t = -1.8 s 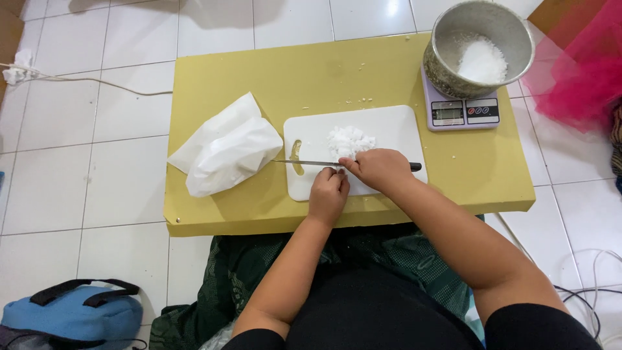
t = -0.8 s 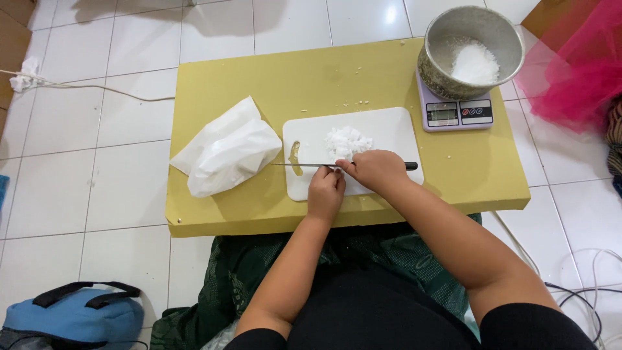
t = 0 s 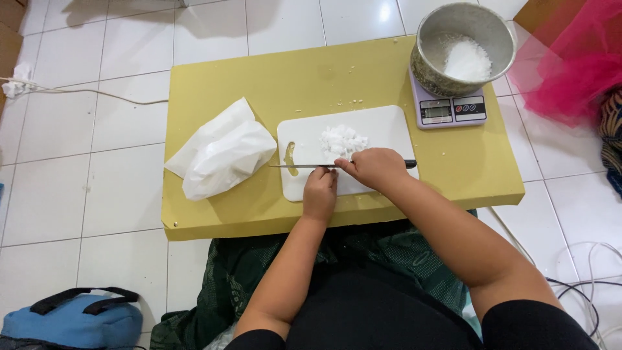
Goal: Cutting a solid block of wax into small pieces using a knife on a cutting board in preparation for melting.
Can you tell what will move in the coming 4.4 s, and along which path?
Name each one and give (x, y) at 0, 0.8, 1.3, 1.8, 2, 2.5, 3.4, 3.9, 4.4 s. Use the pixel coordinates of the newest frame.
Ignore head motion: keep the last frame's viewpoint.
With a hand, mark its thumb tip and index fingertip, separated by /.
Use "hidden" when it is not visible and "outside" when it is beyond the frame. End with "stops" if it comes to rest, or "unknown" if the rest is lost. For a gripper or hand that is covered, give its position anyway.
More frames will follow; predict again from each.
kitchen knife with red and black handle: (343, 165) (342, 163) (338, 164) (338, 162) (337, 166) (335, 167) (386, 129) (376, 149) (392, 156)
left hand: (334, 172)/(334, 177) (332, 174)/(333, 177) (332, 173)/(333, 177) (330, 174)/(331, 178) (329, 175)/(331, 178) (332, 174)/(332, 178) (322, 132)/(312, 123) (326, 137)/(335, 128) (337, 170)/(317, 138)
right hand: (338, 162)/(361, 173) (339, 159)/(361, 171) (334, 159)/(357, 171) (333, 156)/(356, 171) (334, 160)/(356, 176) (332, 162)/(353, 172) (391, 138)/(398, 138) (390, 163)/(388, 149) (404, 169)/(398, 157)

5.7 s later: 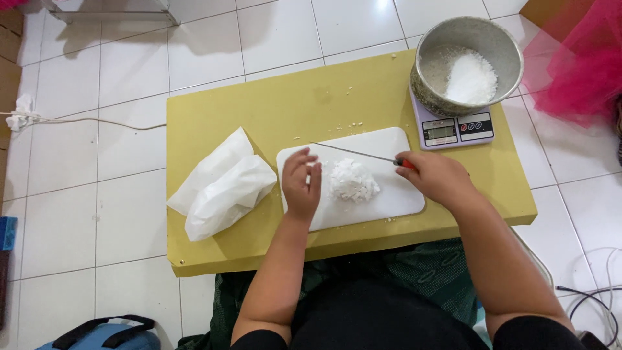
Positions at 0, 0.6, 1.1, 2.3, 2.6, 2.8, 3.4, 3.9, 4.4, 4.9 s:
kitchen knife with red and black handle: (389, 160) (367, 153) (366, 154) (369, 159) (369, 158) (369, 161) (368, 161) (367, 162) (369, 163) (370, 168)
left hand: (319, 162)/(318, 177) (322, 151)/(319, 137) (320, 152)/(318, 137) (319, 153)/(319, 137) (320, 154)/(319, 137) (319, 155)/(319, 137) (319, 159)/(315, 140) (317, 160)/(316, 141) (319, 163)/(317, 143) (321, 165)/(318, 146)
right hand: (400, 169)/(399, 157) (370, 138)/(386, 151) (372, 139)/(386, 149) (373, 146)/(386, 156) (374, 145)/(387, 155) (375, 149)/(389, 159) (376, 146)/(388, 158) (375, 148)/(388, 160) (374, 151)/(388, 162) (376, 157)/(390, 167)

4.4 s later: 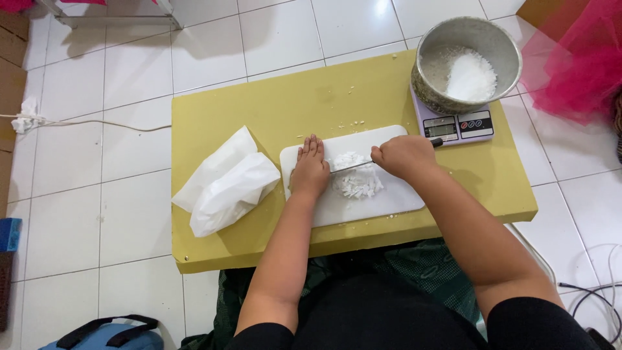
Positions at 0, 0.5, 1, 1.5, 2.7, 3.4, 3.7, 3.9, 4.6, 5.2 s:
kitchen knife with red and black handle: (371, 161) (373, 165) (372, 171) (376, 168) (377, 170) (385, 180) (391, 206) (386, 191) (402, 176) (398, 174)
left hand: (323, 162)/(320, 143) (324, 164)/(321, 145) (324, 168)/(321, 147) (324, 171)/(320, 151) (326, 174)/(325, 154) (328, 177)/(323, 154) (340, 202)/(333, 176) (335, 184)/(327, 160) (351, 175)/(341, 150) (351, 171)/(339, 148)
right hand: (376, 148)/(390, 160) (378, 154)/(392, 165) (379, 159)/(393, 169) (385, 155)/(398, 166) (383, 161)/(399, 169) (389, 169)/(408, 177) (399, 200)/(412, 205) (391, 184)/(409, 190) (408, 163)/(423, 170) (403, 163)/(418, 166)

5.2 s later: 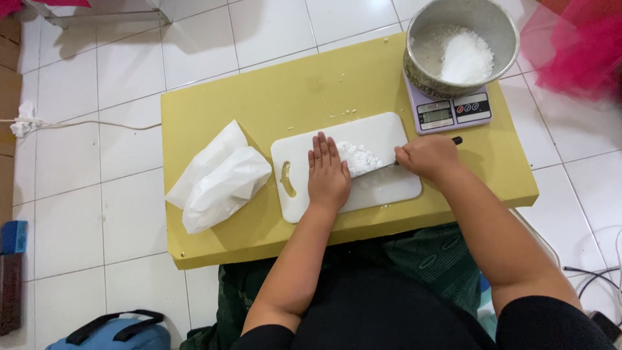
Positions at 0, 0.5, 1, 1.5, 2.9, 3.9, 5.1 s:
kitchen knife with red and black handle: (392, 164) (388, 160) (385, 157) (376, 163) (367, 180) (367, 173) (372, 157)
left hand: (344, 163)/(331, 139) (338, 163)/(324, 141) (336, 164)/(322, 142) (323, 158)/(311, 136) (316, 167)/(310, 144) (316, 171)/(310, 148) (320, 161)/(313, 139)
right hand: (397, 152)/(413, 155) (392, 147)/(406, 154) (388, 141)/(403, 148) (382, 150)/(398, 160) (373, 165)/(389, 177) (370, 163)/(389, 169) (376, 143)/(393, 150)

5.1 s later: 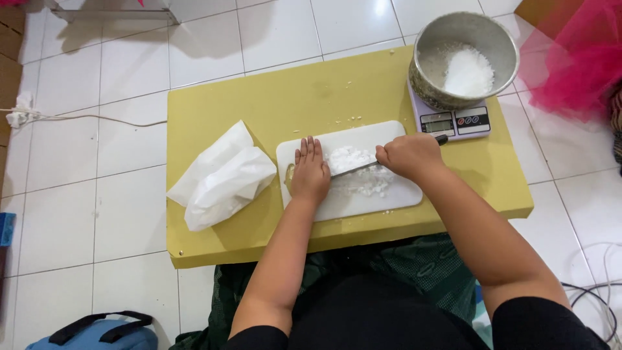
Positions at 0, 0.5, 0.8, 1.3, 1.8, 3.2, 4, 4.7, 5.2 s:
kitchen knife with red and black handle: (376, 162) (377, 165) (367, 158) (367, 153) (365, 148) (364, 143) (392, 178) (405, 202) (381, 186)
left hand: (324, 165)/(317, 143) (326, 161)/(316, 136) (328, 146)/(316, 125) (328, 148)/(320, 129) (323, 146)/(313, 128) (316, 135)/(307, 114) (343, 161)/(346, 148) (325, 173)/(325, 155) (331, 152)/(328, 141)
right hand: (381, 149)/(397, 157) (382, 153)/(396, 162) (373, 145)/(388, 155) (372, 140)/(387, 148) (368, 132)/(382, 139) (362, 129)/(378, 142) (400, 183)/(402, 178) (410, 224)/(412, 208) (386, 207)/(388, 185)

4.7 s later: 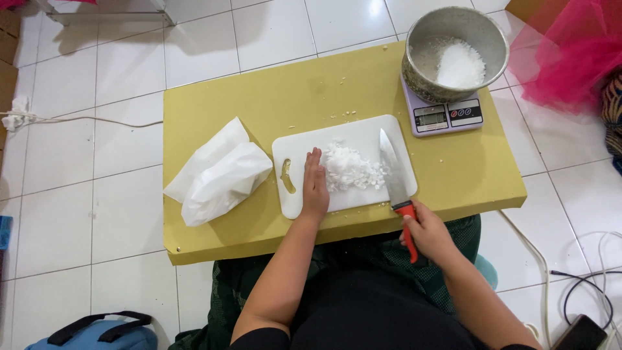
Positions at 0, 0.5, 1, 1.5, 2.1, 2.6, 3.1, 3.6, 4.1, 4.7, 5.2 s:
kitchen knife with red and black handle: (399, 194) (376, 179) (392, 179) (378, 189) (376, 181) (375, 178) (372, 174) (371, 171) (368, 173) (372, 182) (373, 182)
left hand: (320, 167)/(320, 149) (326, 147)/(323, 137) (323, 149)/(340, 143) (338, 163)/(330, 146) (334, 164)/(326, 146) (329, 163)/(321, 145) (325, 161)/(316, 143) (324, 159)/(314, 143) (325, 151)/(315, 131) (329, 152)/(324, 133) (329, 153)/(327, 135)
right hand: (405, 216)/(406, 200) (381, 199)/(382, 178) (402, 197)/(398, 173) (381, 193)/(400, 192) (383, 169)/(401, 178) (380, 166)/(398, 171) (377, 161)/(395, 168) (378, 158)/(393, 166) (376, 161)/(389, 170) (380, 170)/(395, 182) (381, 173)/(397, 182)

